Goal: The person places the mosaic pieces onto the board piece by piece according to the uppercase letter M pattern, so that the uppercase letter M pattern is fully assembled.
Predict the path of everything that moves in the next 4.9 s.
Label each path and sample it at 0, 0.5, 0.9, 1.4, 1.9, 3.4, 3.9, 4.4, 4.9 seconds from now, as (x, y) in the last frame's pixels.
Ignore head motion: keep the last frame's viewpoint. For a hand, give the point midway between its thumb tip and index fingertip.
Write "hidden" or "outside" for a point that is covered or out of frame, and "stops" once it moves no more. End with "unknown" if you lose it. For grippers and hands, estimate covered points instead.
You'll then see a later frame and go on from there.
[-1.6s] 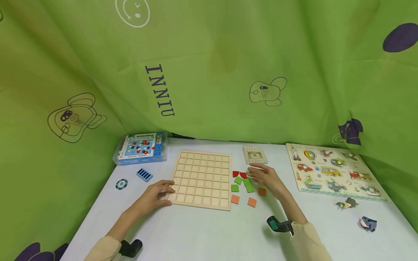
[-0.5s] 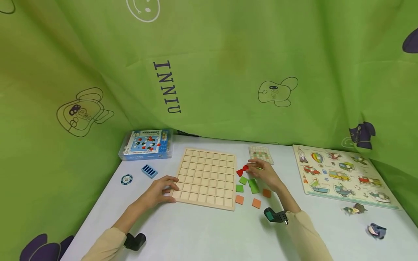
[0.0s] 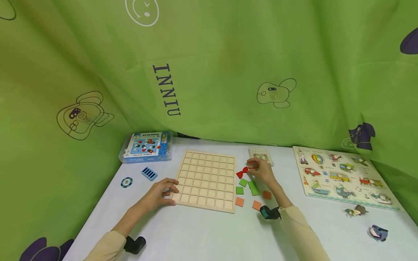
red quarter-circle tile: (246, 170) (244, 169) (245, 167) (235, 167) (217, 166) (192, 168) stops
right hand: (249, 167) (245, 168) (246, 166) (238, 166) (220, 165) (193, 166) (192, 165) (212, 165) (250, 173)

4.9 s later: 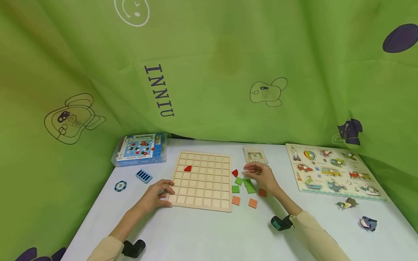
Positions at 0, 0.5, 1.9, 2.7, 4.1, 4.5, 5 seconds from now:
green square tile: (253, 171) (253, 171) (231, 173) (206, 170) (195, 169) stops
right hand: (245, 172) (257, 172) (235, 173) (208, 169) (220, 176) (259, 185) (268, 193)

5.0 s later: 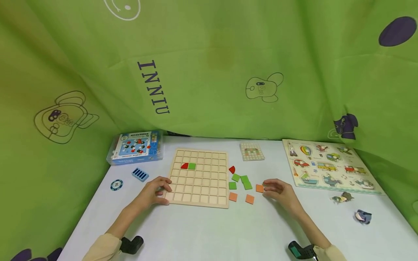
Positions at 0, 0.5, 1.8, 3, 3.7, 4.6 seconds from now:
orange square tile: (260, 188) (260, 185) (221, 169) (200, 166) stops
right hand: (264, 189) (264, 186) (223, 171) (203, 165) (213, 169) (250, 178)

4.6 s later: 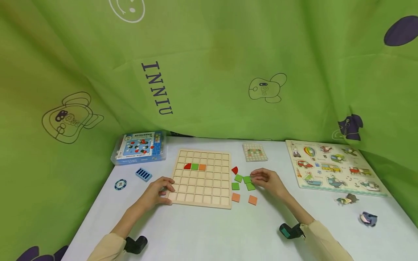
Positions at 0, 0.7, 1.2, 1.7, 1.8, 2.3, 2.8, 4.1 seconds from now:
green square tile: (247, 179) (242, 176) (244, 175) (246, 170) (243, 170) (225, 168) (213, 168) (210, 168)
right hand: (252, 179) (246, 175) (248, 174) (251, 171) (248, 170) (228, 168) (216, 167) (221, 166)

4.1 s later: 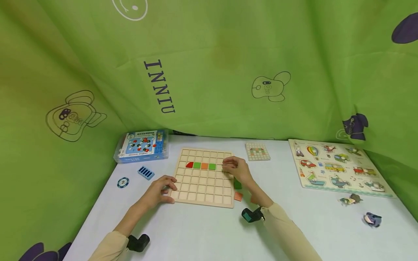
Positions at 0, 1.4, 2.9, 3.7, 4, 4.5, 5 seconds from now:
red quarter-circle tile: hidden (236, 165) (219, 167) stops
green square tile: (253, 186) (253, 186) (253, 186) (253, 186) (253, 186) (252, 178) (234, 172)
right hand: (223, 165) (238, 165) (222, 167) (256, 181) (257, 186) (257, 179) (238, 174)

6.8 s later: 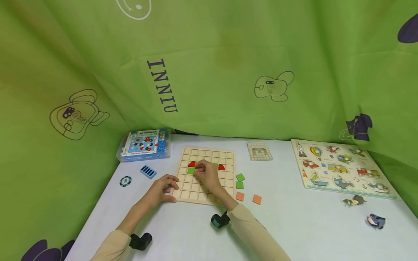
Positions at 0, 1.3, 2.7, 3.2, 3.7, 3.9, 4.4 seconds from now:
orange square tile: (257, 199) (257, 199) (247, 184) (222, 179) (201, 179) (195, 179) (191, 178)
right hand: (194, 171) (261, 199) (251, 186) (225, 182) (203, 180) (196, 179) (193, 179)

